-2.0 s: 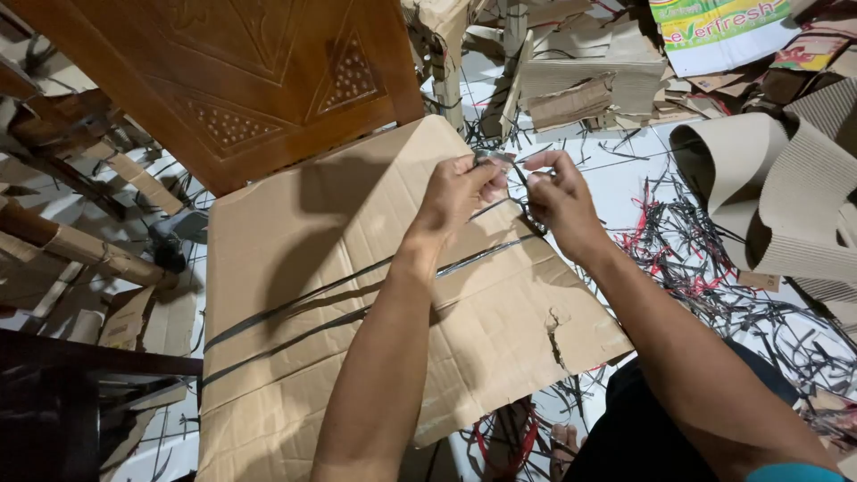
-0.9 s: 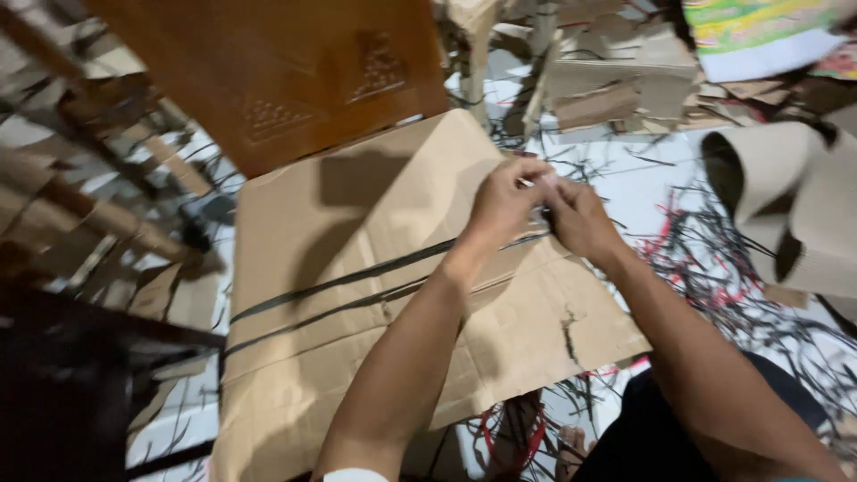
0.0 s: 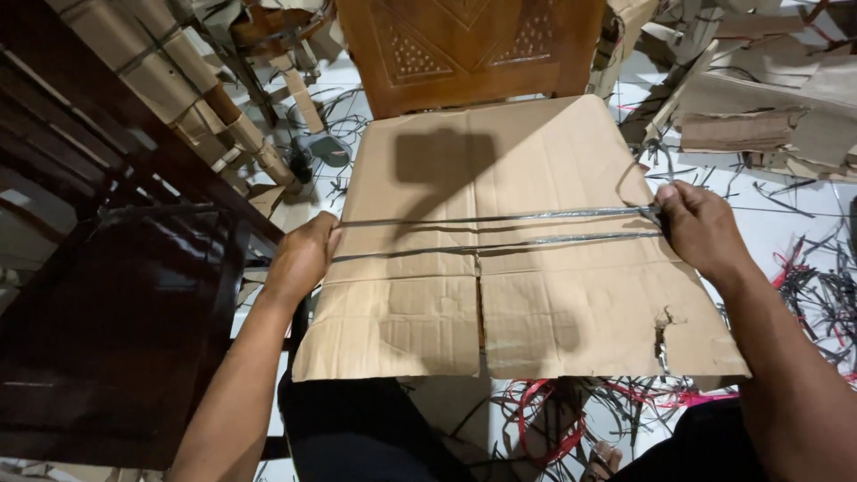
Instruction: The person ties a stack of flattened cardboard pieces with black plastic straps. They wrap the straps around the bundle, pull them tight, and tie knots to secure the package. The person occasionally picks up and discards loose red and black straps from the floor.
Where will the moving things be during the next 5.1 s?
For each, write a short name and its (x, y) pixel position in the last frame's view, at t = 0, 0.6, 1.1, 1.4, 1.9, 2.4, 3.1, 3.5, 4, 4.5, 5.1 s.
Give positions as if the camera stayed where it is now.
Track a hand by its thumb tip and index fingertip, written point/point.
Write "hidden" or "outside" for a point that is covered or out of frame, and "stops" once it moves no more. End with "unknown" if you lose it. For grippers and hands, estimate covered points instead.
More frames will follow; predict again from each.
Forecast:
black strap wrapped around cardboard: (495, 218) (498, 216) (487, 214) (502, 212) (508, 208) (500, 214) (511, 216) (512, 218) (510, 218) (504, 220) (513, 217)
left hand: (340, 231)/(330, 233) (320, 261)/(322, 258) (596, 208)/(595, 194) (659, 207)/(652, 198) (661, 185)/(659, 197) (629, 178)/(622, 193) (670, 164)/(673, 178) (691, 162)/(697, 165) (680, 158)/(673, 183) (676, 158)/(677, 180) (695, 159)/(694, 175)
right hand: (663, 186)/(664, 217) (662, 186)/(647, 204) (656, 184)/(647, 202) (666, 175)/(654, 194) (683, 176)/(674, 175) (660, 195)/(660, 205) (667, 211)/(658, 223) (662, 222)/(653, 232) (698, 210)/(679, 199) (675, 202)/(666, 203) (664, 192)/(667, 201)

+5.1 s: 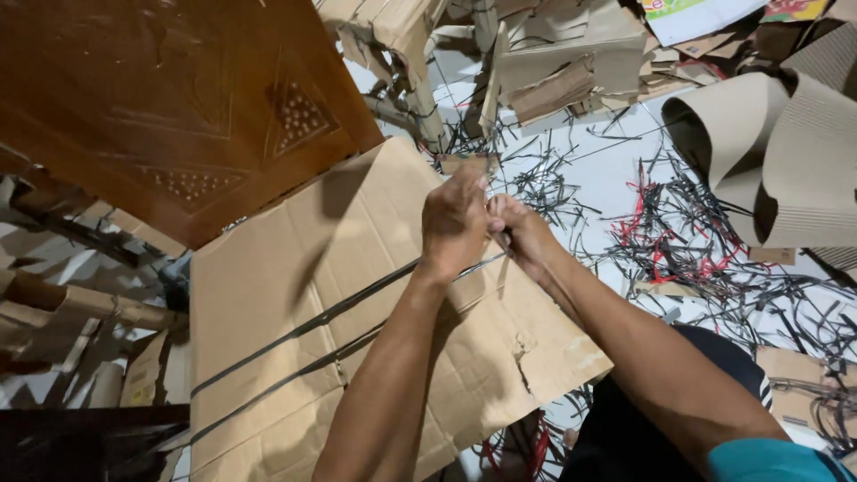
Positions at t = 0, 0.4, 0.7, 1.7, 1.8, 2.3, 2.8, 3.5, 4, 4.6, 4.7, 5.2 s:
left hand: (479, 183)/(486, 196) (476, 177)/(477, 197) (460, 171)/(474, 183) (494, 219)/(495, 218) (491, 213)/(496, 217) (488, 208)/(485, 196) (475, 204)/(462, 167) (478, 218)/(470, 142) (469, 221)/(474, 214) (479, 223)/(475, 229) (478, 222)/(476, 226) (491, 233)/(472, 229)
right hand: (487, 204)/(493, 212) (497, 201)/(497, 209) (494, 203)/(492, 214) (504, 196)/(500, 206) (506, 196)/(508, 207) (502, 228)/(501, 216) (481, 220)/(484, 209) (488, 227)/(484, 224) (484, 221)/(483, 228) stops

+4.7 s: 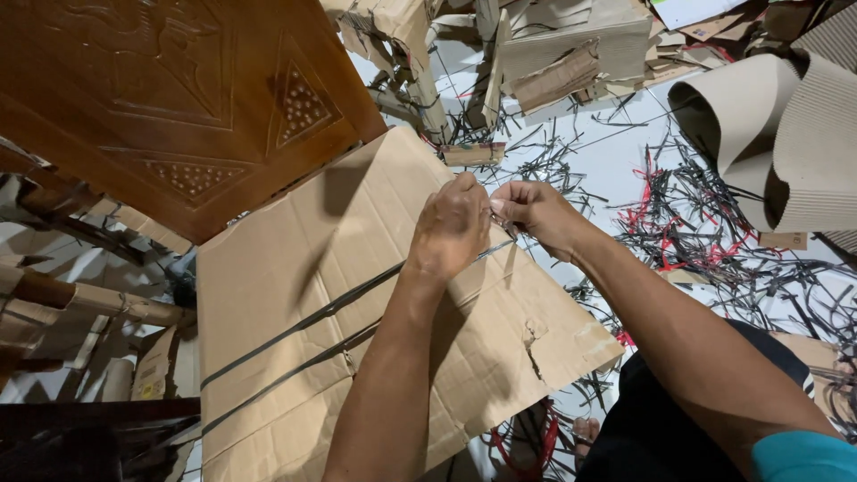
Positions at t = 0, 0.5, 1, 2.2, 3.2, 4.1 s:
pink utility knife: (625, 339) (625, 339) (625, 339) (625, 339) (625, 339) (713, 379)
left hand: (485, 208)/(484, 213) (498, 219)/(479, 216) (474, 207)/(466, 216) (493, 206)/(492, 204) (491, 205)/(485, 205) (463, 179)/(463, 182)
right hand: (491, 208)/(491, 211) (488, 203)/(490, 215) (489, 210)/(494, 215) (551, 193)/(551, 200) (659, 366)/(660, 341) (710, 391)/(708, 395)

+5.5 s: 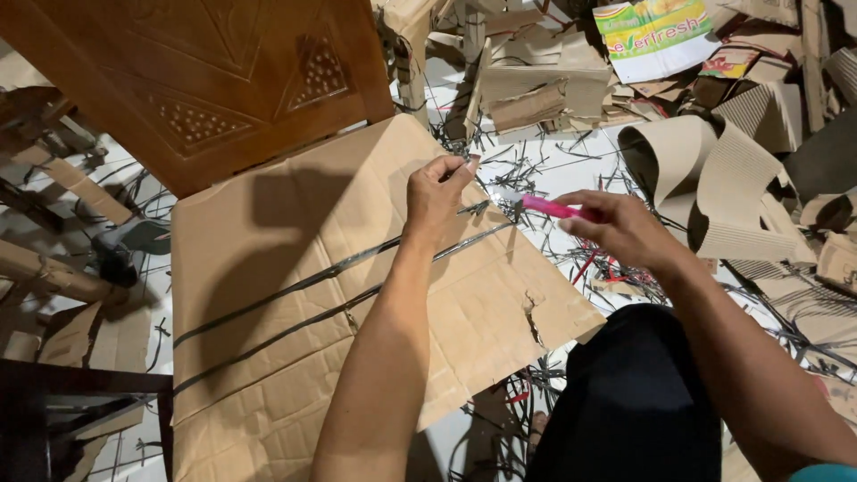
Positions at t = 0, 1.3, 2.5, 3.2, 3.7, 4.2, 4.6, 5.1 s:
pink utility knife: (546, 206) (641, 147) (820, 83) (456, 138) (540, 125) (517, 219) (634, 230) (694, 288)
tangled red strap: (585, 265) (605, 264) (493, 349) (303, 296) (347, 289) (516, 371) (614, 317) (675, 323)
long loose black strap: hidden hidden outside (342, 376) (352, 361) (504, 324) (600, 373) (594, 395)
left hand: (475, 166)/(474, 166) (468, 143)/(475, 147) (456, 481)/(451, 475) (215, 280)/(219, 278) (290, 300)/(293, 303) (535, 345)/(540, 341) (650, 368)/(645, 363) (620, 352)/(618, 356)
right hand: (568, 228)/(557, 209) (661, 163)/(631, 166) (841, 107)/(796, 102) (467, 156)/(461, 154) (548, 140)/(541, 137) (543, 252)/(524, 251) (655, 266)/(647, 274) (717, 309)/(736, 284)

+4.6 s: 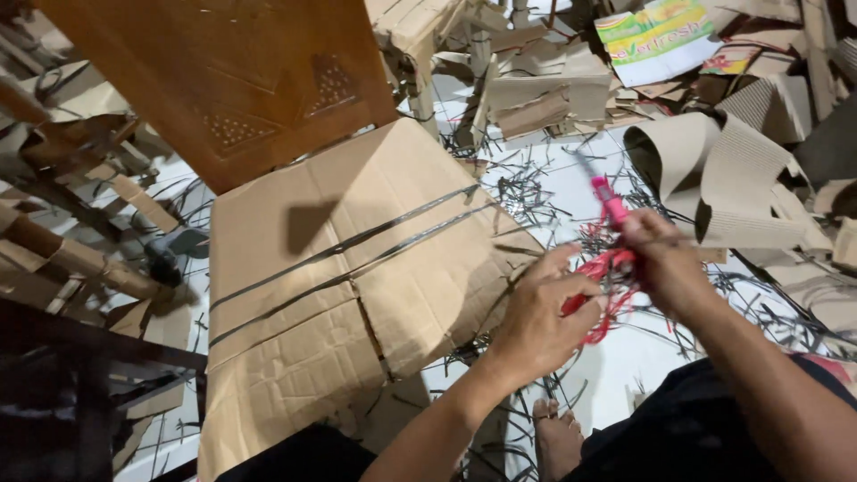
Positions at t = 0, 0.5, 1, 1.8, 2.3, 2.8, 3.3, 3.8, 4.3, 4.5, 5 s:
pink utility knife: (612, 205) (688, 268) (623, 331) stops
tangled red strap: (599, 288) (676, 305) (663, 347) stops
long loose black strap: (562, 315) (554, 330) (501, 271) (448, 274) (369, 213) (394, 238) (393, 255) (409, 284) (420, 299) (450, 275) (466, 247)
left hand: (603, 306)/(601, 304) (573, 290)/(575, 297) (498, 274)/(502, 282) (415, 291)/(411, 309) (170, 272)/(186, 284) (177, 310)/(189, 324) (185, 335)/(196, 368) (174, 365)/(191, 389) (171, 357)/(192, 392) (200, 352)/(208, 365) (247, 331)/(257, 353)
right hand: (622, 229)/(614, 236) (703, 280)/(723, 258) (617, 213)/(604, 197) (480, 247)/(481, 265) (536, 158)/(538, 169) (572, 138)/(568, 162) (570, 161)/(572, 195) (620, 194)/(610, 213) (664, 187)/(662, 228) (708, 167)/(702, 196) (693, 178)/(683, 191)

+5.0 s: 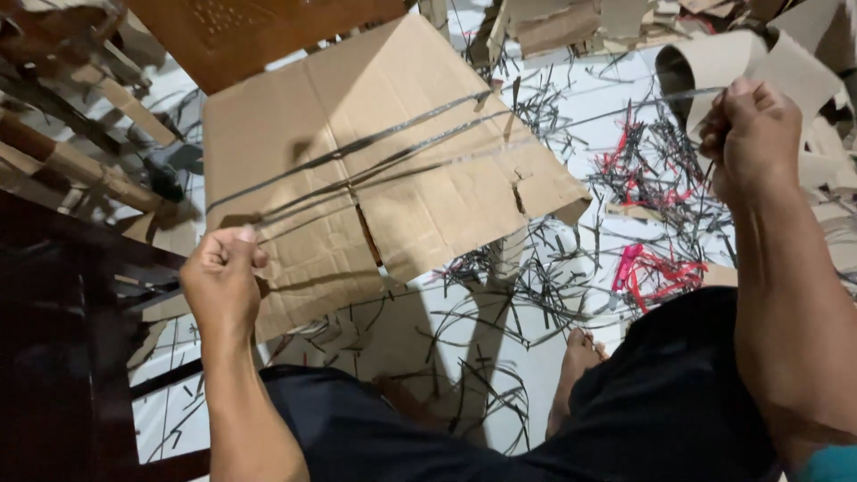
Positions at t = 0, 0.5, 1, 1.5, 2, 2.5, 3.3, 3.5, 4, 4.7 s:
long loose black strap: (475, 153) (520, 186) (555, 320) (619, 272) (608, 257) (563, 301) (632, 261) (679, 245) (681, 241) (637, 227)
left hand: (246, 231)/(257, 253) (247, 229)/(262, 275) (392, 320)/(398, 325) (390, 362)/(395, 355) (440, 347)/(440, 346) (560, 325)/(563, 294) (582, 286)/(582, 290) (595, 274)/(592, 285) (594, 285)/(596, 293) (566, 259)/(573, 274)
right hand: (737, 84)/(723, 99) (825, 86)/(805, 128) (829, 124)/(821, 157) (653, 196)/(666, 223) (730, 221)/(721, 210) (579, 304)/(571, 292) (682, 231)/(685, 255) (782, 206)/(762, 230) (799, 190)/(775, 199) (739, 217)/(708, 193)

